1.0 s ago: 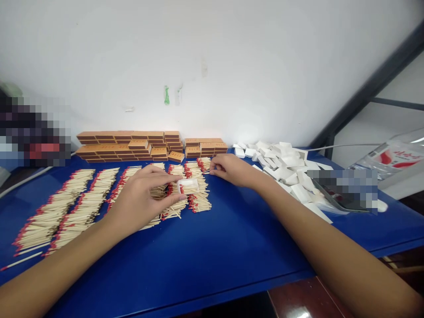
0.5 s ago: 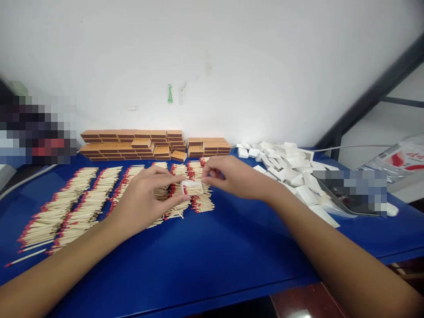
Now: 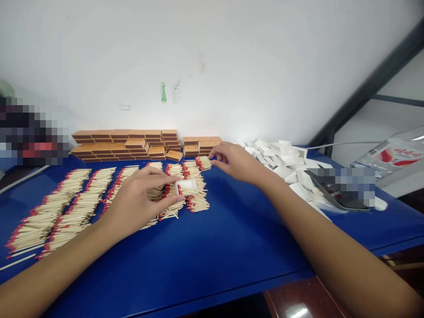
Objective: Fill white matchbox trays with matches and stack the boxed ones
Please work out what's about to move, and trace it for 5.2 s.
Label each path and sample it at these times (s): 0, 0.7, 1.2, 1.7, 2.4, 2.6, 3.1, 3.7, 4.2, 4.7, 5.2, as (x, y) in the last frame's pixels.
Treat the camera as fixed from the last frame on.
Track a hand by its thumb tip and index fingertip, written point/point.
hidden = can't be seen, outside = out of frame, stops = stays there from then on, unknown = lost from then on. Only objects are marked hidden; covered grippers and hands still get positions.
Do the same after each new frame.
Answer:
red-tipped match: hidden (209, 172) (209, 172) (209, 171) (203, 172) (187, 185) hidden hidden hidden hidden hidden
red-tipped match: hidden hidden hidden (213, 177) (213, 177) (212, 177) (210, 177) (208, 174) (187, 188) hidden hidden
right hand: (214, 162)/(211, 161) (217, 166)/(217, 169) (218, 168)/(220, 171) (220, 167)/(216, 168) (207, 171)/(211, 174) (192, 184)/(196, 189) (218, 177)/(219, 178) (216, 172)/(217, 175) (193, 186)/(197, 188) (213, 170)/(214, 171) (213, 169)/(215, 170)

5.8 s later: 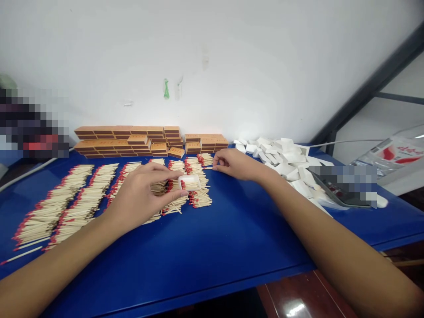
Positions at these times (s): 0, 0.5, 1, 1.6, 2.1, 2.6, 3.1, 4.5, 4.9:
red-tipped match: hidden hidden (208, 176) (208, 174) (206, 175) (192, 180) hidden hidden hidden
right hand: (216, 169)/(217, 170) (214, 168)/(217, 170) (208, 167)/(215, 171) (212, 174)/(215, 176) (209, 178)/(216, 180) (200, 179)/(205, 181) (215, 163)/(218, 165) (214, 156)/(213, 159) (215, 165)/(217, 168)

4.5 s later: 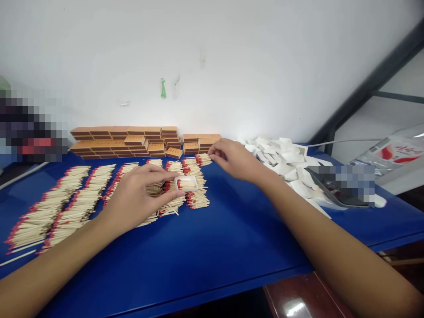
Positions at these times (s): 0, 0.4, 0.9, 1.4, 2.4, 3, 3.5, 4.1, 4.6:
red-tipped match: hidden hidden (206, 170) (206, 168) (189, 178) hidden hidden hidden hidden
red-tipped match: hidden hidden hidden hidden hidden (209, 167) (205, 169) (186, 178) hidden
right hand: (212, 155)/(211, 158) (214, 164)/(215, 167) (212, 170)/(215, 170) (214, 169)/(216, 169) (196, 177)/(198, 180) (213, 169)/(210, 168) (212, 168)/(212, 169) (192, 175)/(195, 179) (215, 165)/(217, 166)

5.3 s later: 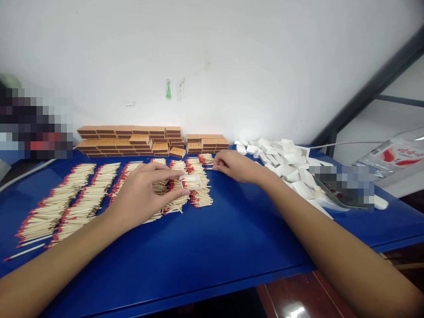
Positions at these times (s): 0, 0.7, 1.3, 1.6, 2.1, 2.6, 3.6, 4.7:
red-tipped match: (209, 169) (191, 176) hidden hidden hidden hidden hidden hidden
red-tipped match: hidden hidden (212, 166) (215, 163) (214, 167) (217, 172) (190, 182) hidden
right hand: (215, 167)/(218, 170) (201, 173)/(202, 176) (220, 166)/(221, 168) (222, 162)/(224, 165) (221, 166)/(223, 168) (227, 171)/(227, 174) (195, 183)/(198, 188) (200, 183)/(205, 182)

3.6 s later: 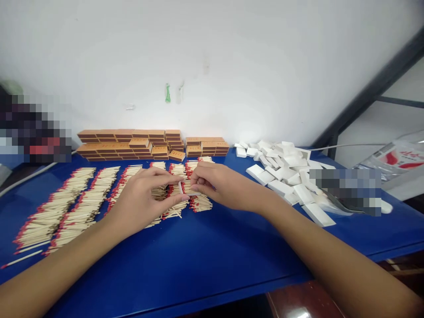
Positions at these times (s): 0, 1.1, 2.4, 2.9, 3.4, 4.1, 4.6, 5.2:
red-tipped match: hidden hidden hidden hidden hidden (209, 168) (206, 165) (190, 183)
right hand: (195, 186)/(198, 192) (200, 187)/(205, 185) (195, 189)/(200, 190) (198, 184)/(197, 187) (207, 166)/(210, 171) (215, 168)/(216, 170) (212, 166)/(216, 169) (197, 184)/(198, 184)

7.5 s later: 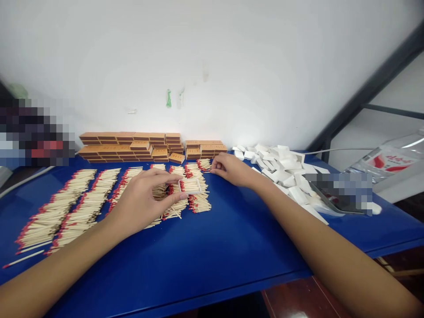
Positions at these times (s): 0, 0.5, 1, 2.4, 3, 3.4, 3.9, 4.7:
red-tipped match: (207, 171) (207, 172) (209, 174) (190, 183) hidden hidden hidden hidden
red-tipped match: hidden hidden hidden hidden (209, 171) (208, 171) (189, 181) hidden
right hand: (213, 169)/(215, 171) (214, 172)/(216, 174) (215, 175)/(216, 176) (196, 182)/(200, 185) (216, 170)/(216, 172) (215, 168)/(216, 171) (196, 182)/(198, 186) (176, 160)/(182, 156)

